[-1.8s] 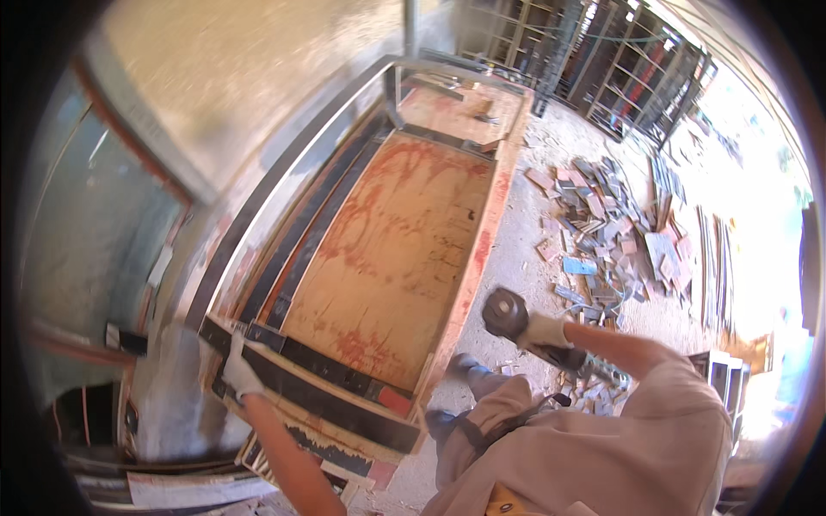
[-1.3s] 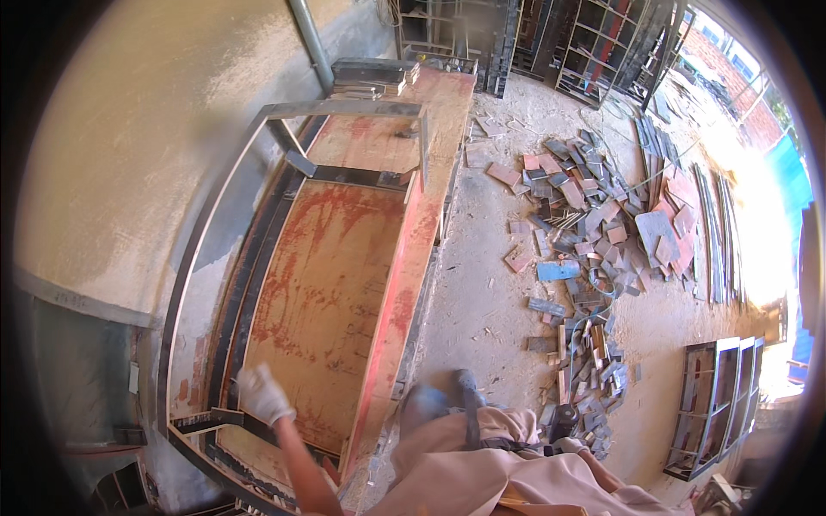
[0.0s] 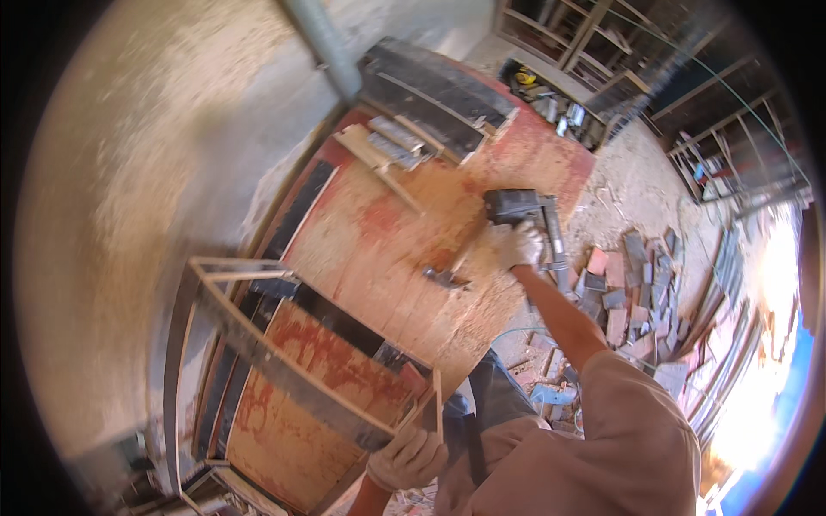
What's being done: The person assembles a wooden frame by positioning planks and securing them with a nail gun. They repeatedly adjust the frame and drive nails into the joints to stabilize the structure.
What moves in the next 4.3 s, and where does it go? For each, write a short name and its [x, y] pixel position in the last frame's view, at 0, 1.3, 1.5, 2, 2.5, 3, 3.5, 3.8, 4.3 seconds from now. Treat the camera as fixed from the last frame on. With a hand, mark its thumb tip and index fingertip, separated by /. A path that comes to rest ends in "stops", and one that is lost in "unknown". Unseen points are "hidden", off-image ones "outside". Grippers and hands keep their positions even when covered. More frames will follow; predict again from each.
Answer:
black pneumatic nail gun: [527, 226] [539, 253] stops
claw hammer with wooden handle: [460, 258] [527, 456] [490, 451] [523, 454] [505, 436] [483, 425] [480, 450] [474, 445] [468, 491]
large dark wooden frame: [297, 381] [308, 449] [306, 447] [297, 435] [299, 443] [307, 442] [301, 444] [294, 445] [294, 460]
left hand: [439, 456]/[438, 449] [366, 430]/[379, 411] [361, 428]/[368, 406] [364, 414]/[365, 389] [359, 432]/[369, 406] [357, 442]/[359, 408] [349, 440]/[355, 406] [354, 438]/[366, 403] [435, 436]/[441, 408]
right hand: [502, 238]/[531, 224] [533, 453]/[506, 459] [500, 440]/[491, 446] [514, 450]/[496, 453] [501, 430]/[499, 443] [479, 426]/[486, 431] [474, 452]/[469, 434] [468, 452]/[466, 440] [451, 485]/[456, 485]

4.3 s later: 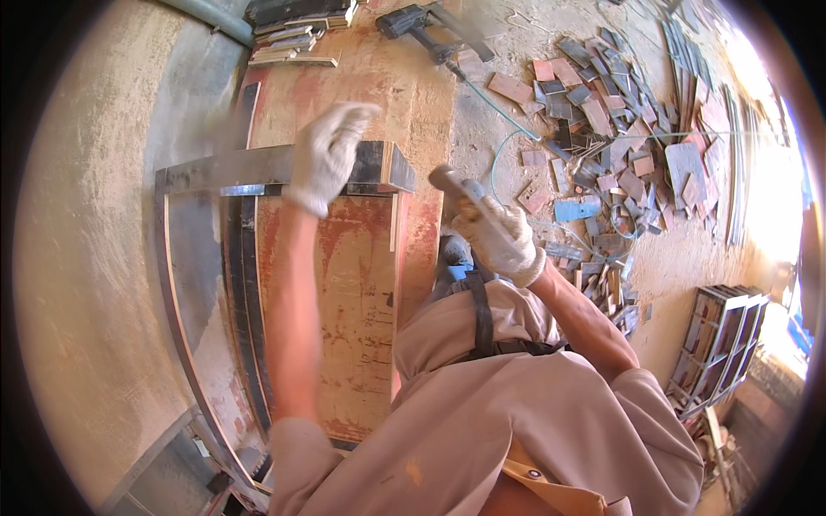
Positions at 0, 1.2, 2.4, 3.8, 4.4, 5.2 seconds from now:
claw hammer with wooden handle: [475, 203] [437, 216] [434, 216] [452, 127] [434, 121] [452, 124]
large dark wooden frame: [284, 297] [274, 280] [288, 267] [295, 256] [291, 240] [293, 226]
left hand: [365, 114]/[367, 106] [381, 117]/[389, 129] [372, 119]/[379, 137] [384, 197]/[362, 145] [381, 210]/[355, 120] [374, 216]/[357, 120]
right hand: [464, 230]/[469, 225] [427, 206]/[431, 201] [420, 223]/[428, 223] [427, 138]/[439, 140] [418, 127]/[427, 135] [439, 126]/[441, 131]

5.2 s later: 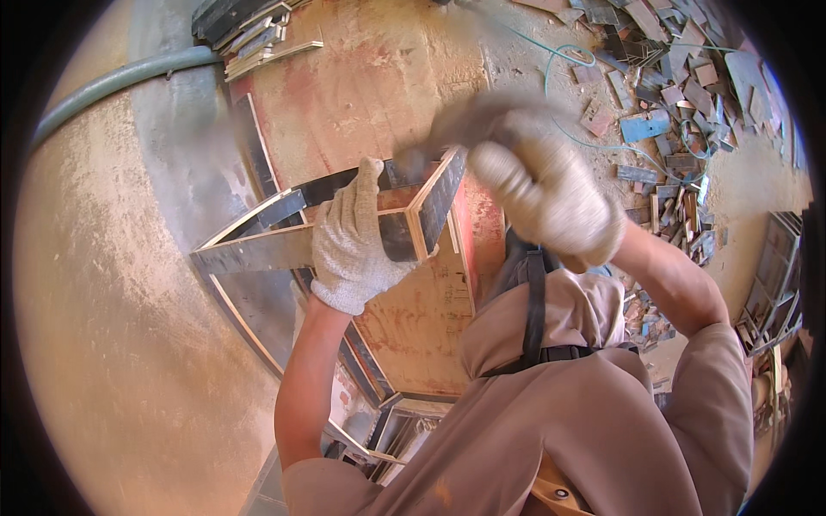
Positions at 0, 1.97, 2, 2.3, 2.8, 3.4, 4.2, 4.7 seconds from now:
claw hammer with wooden handle: [493, 148] [508, 128] [509, 132] [567, 152] [543, 153] [537, 249] [493, 247] [505, 272]
large dark wooden frame: [342, 310] [343, 340] [340, 343] [379, 356] [403, 345] [362, 332] [349, 334] [348, 327]
left hand: [426, 248]/[364, 158] [433, 215]/[378, 146] [429, 215]/[379, 150] [440, 171]/[407, 125] [407, 140]/[379, 110] [406, 175]/[407, 157] [408, 168]/[416, 152] [402, 169]/[414, 154]
right hand: [475, 163]/[479, 156] [457, 145]/[471, 137] [449, 136]/[463, 130] [463, 183]/[471, 173] [492, 195]/[499, 186] [518, 271]/[526, 261] [486, 246]/[497, 241] [503, 251]/[500, 248]

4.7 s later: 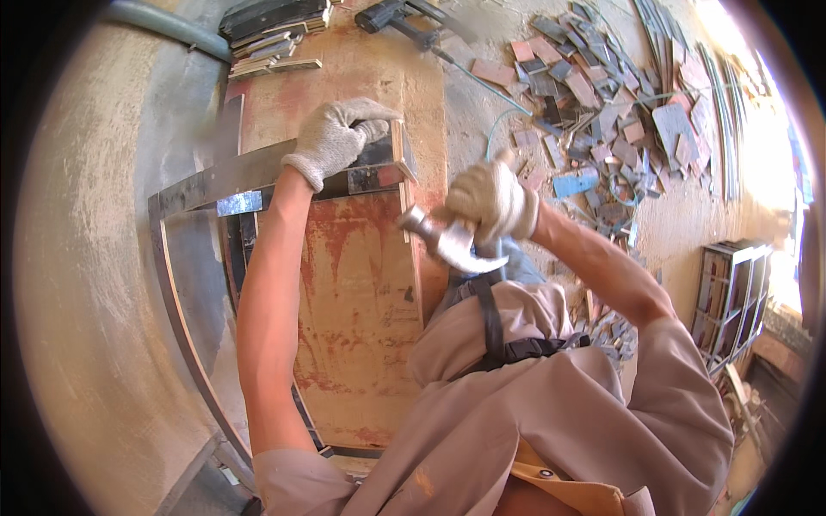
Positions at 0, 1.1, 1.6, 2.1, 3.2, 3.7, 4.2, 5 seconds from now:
claw hammer with wooden handle: [458, 230] [458, 183] [423, 205] [474, 146] [456, 99] [441, 111] [422, 68] [469, 224]
large dark wooden frame: [290, 284] [325, 259] [339, 255] [325, 248] [306, 214] [308, 214] [297, 267] [296, 311]
left hand: [381, 126]/[392, 117] [372, 130]/[382, 121] [369, 129]/[378, 123] [374, 117]/[360, 99] [412, 193]/[347, 127] [419, 192]/[346, 132] [404, 196]/[344, 117] [393, 116]/[397, 119]
right hand: [456, 208]/[454, 204] [441, 187]/[449, 193] [423, 205]/[429, 199] [457, 159]/[447, 137] [439, 101]/[447, 124] [424, 107]/[423, 119] [394, 60]/[418, 89] [464, 232]/[475, 219]

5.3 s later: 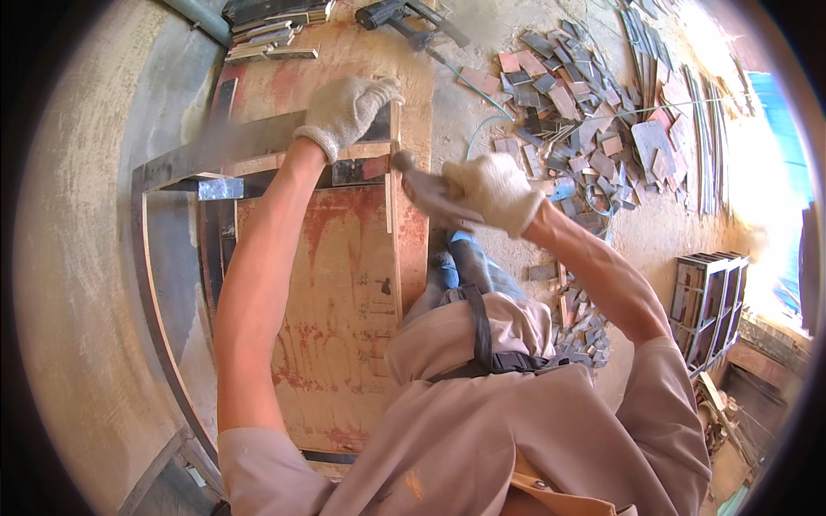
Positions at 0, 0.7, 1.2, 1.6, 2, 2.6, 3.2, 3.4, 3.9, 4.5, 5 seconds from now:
claw hammer with wooden handle: [449, 193] [449, 195] [398, 189] [398, 195] [382, 185] [420, 127] [432, 152] [421, 222] [446, 126] [469, 73] [438, 64]
large dark wooden frame: [271, 277] [272, 264] [258, 273] [246, 287] [243, 282] [251, 286] [259, 277] [258, 279] [258, 267] [266, 326] [290, 334]
left hand: [383, 85]/[391, 95] [383, 78]/[389, 100] [369, 75]/[373, 97] [359, 72]/[365, 102] [365, 71]/[366, 103] [365, 72]/[370, 103] [348, 68]/[359, 88] [346, 67]/[360, 82] [361, 61]/[366, 66] [313, 147]/[288, 151] [340, 166]/[308, 175]
right hand: [451, 195]/[457, 186] [439, 185]/[450, 184] [402, 181]/[405, 193] [409, 184]/[399, 169] [411, 189]/[401, 177] [419, 151]/[400, 122] [418, 193]/[399, 163] [422, 232]/[398, 204] [423, 152]/[414, 125] [461, 65]/[456, 96] [434, 70]/[442, 91]

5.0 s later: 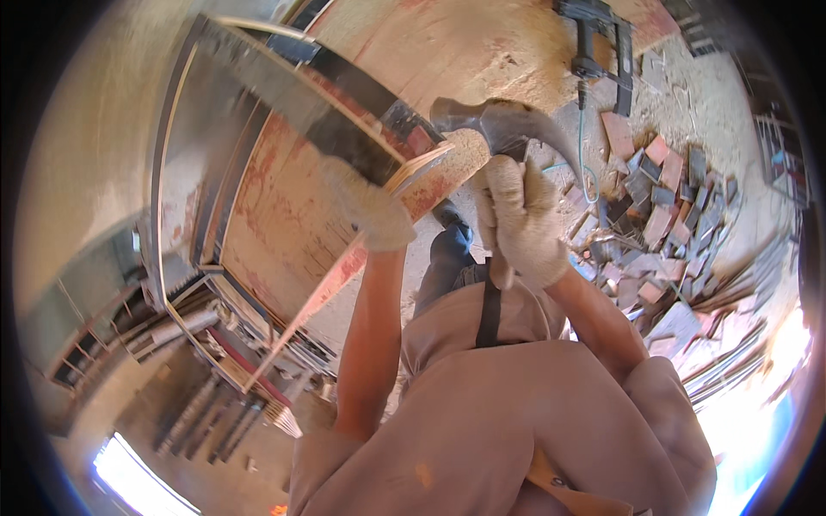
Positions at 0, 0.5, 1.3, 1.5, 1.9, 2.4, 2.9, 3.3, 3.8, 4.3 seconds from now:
claw hammer with wooden handle: [505, 161] [535, 226] [461, 53] stops
large dark wooden frame: [271, 193] [299, 192] stops
short dark wooden plank: hidden hidden hidden hidden hidden hidden hidden [414, 145] [415, 140] [410, 320]
left hand: [344, 165]/[325, 139] [399, 186]/[381, 176] [489, 317]/[487, 314] [478, 314]/[477, 311] [380, 310]/[371, 303] [326, 265]/[323, 273] [464, 290]/[457, 287] [516, 311]/[519, 306] [516, 312]/[520, 307] [497, 287]/[500, 284]
right hand: [489, 167]/[480, 188] [525, 207]/[534, 213] [555, 180]/[563, 168] [540, 181]/[547, 174] [447, 210]/[455, 210] [434, 238]/[444, 233] [466, 222]/[478, 218] [426, 160]/[437, 151] [425, 166]/[433, 153] [430, 306]/[436, 315]

